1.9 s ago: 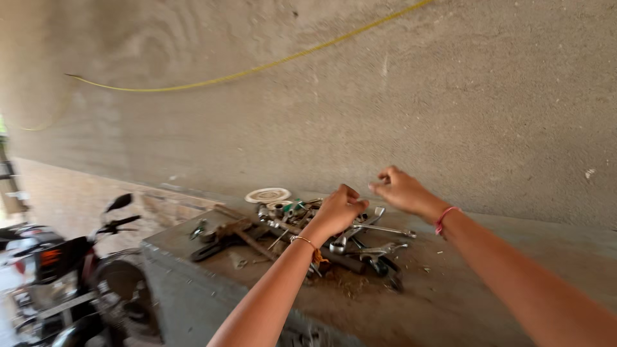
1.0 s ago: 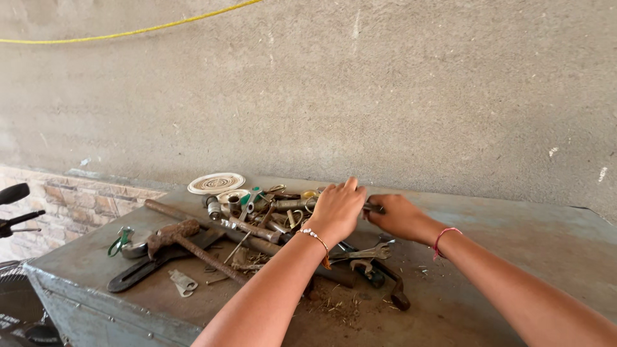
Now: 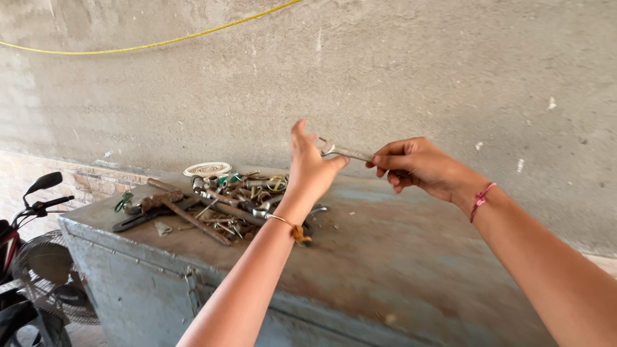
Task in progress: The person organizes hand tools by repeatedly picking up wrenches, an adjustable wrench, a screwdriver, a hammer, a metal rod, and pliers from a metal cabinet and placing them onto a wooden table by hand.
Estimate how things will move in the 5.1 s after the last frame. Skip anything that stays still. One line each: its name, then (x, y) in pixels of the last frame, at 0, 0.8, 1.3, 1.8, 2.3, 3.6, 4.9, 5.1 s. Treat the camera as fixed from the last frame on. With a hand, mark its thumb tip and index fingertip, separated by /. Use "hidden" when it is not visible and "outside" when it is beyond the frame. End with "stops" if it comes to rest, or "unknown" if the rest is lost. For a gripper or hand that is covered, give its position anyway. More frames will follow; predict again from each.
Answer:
small open-ended steel wrench: (357, 155) (560, 256) hidden hidden hidden outside outside outside
left hand: (343, 157)/(305, 116) (479, 246)/(469, 237) outside unknown
right hand: (375, 160)/(371, 166) outside/(581, 210) unknown

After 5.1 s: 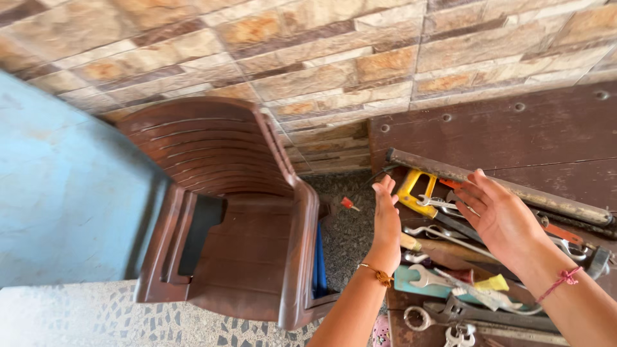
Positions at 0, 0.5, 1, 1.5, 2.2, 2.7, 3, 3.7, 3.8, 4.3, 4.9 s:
left hand: (377, 185)/(387, 176) (183, 218)/(230, 180) outside outside outside outside outside outside outside outside unknown
right hand: (479, 172)/(468, 177) (346, 176)/(340, 179) outside unknown

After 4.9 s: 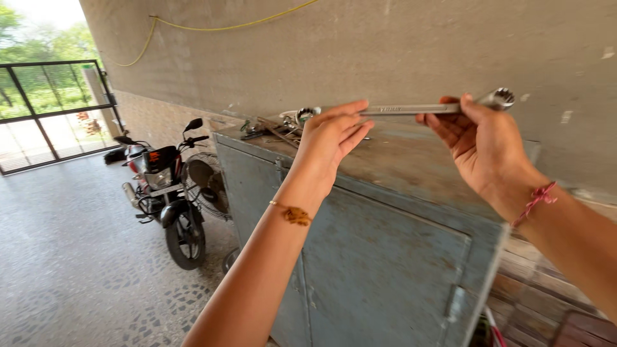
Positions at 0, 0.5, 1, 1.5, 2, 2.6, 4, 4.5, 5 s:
long silver double ring spanner: (405, 110) (603, 174) hidden hidden hidden outside hidden hidden hidden
left hand: (354, 115)/(365, 104) (491, 166)/(494, 168) unknown
right hand: (471, 96)/(446, 104) outside outside unknown

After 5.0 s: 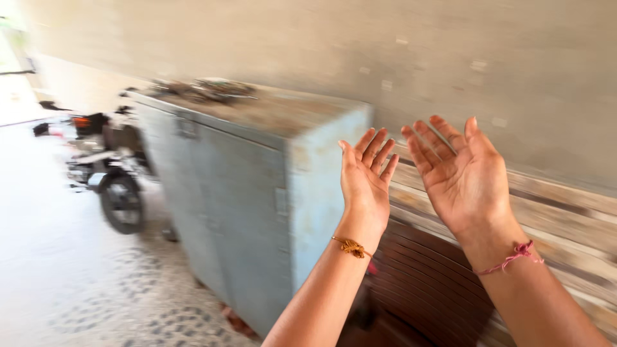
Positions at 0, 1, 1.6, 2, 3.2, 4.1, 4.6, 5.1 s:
rusty claw hammer: (186, 96) (186, 96) (186, 96) (210, 106) (184, 64) (248, 93) (344, 115) (565, 209)
left hand: (340, 143)/(373, 130) (141, 58)/(167, 60) (188, 63)/(195, 71) (211, 93)/(209, 94) (195, 56)/(201, 58) (221, 64)/(246, 80) (284, 78)/(308, 89) (442, 128)/(475, 147)
right hand: (476, 122)/(432, 120) (213, 29)/(209, 38) (220, 91)/(228, 90) (211, 99)/(215, 96) (185, 65)/(189, 62) (254, 70)/(266, 105) (379, 97)/(374, 121) outside/(616, 208)

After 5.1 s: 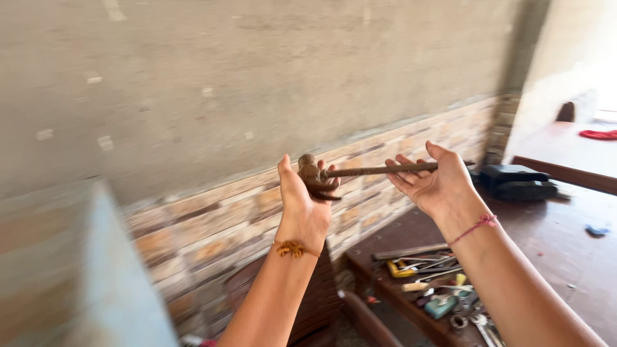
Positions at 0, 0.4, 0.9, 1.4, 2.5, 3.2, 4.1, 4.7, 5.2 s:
rusty claw hammer: (366, 172) (440, 176) (469, 210) (452, 258) (432, 269) hidden hidden hidden hidden
left hand: (281, 158)/(310, 162) (388, 152)/(400, 156) (429, 197)/(438, 204) (415, 243)/(429, 256) (404, 253)/(401, 270) (395, 213)/(403, 211) (318, 322)/(310, 249) unknown
right hand: (430, 147)/(415, 158) (483, 152)/(470, 167) (491, 183)/(486, 193) (464, 233)/(461, 242) (442, 256)/(438, 266) (435, 199)/(421, 206) (387, 205)/(339, 218) unknown

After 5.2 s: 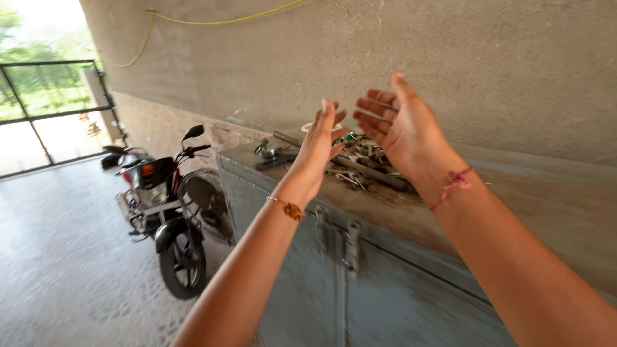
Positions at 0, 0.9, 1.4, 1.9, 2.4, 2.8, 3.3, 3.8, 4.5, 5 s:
long metal rod with flat black bracket: (339, 160) (339, 160) (323, 155) (337, 128) (349, 123) (362, 119) (484, 128) outside hidden hidden
left hand: (327, 102)/(338, 106) (321, 169)/(307, 162) (321, 167)/(308, 158) (333, 142)/(316, 135) (344, 137)/(328, 125) (355, 139)/(337, 124) (473, 168)/(433, 136) outside unknown
right hand: (399, 78)/(367, 96) (329, 123)/(328, 147) (328, 133)/(327, 162) (345, 134)/(334, 141) (358, 129)/(350, 135) (370, 127)/(356, 136) (493, 141)/(466, 154) outside unknown

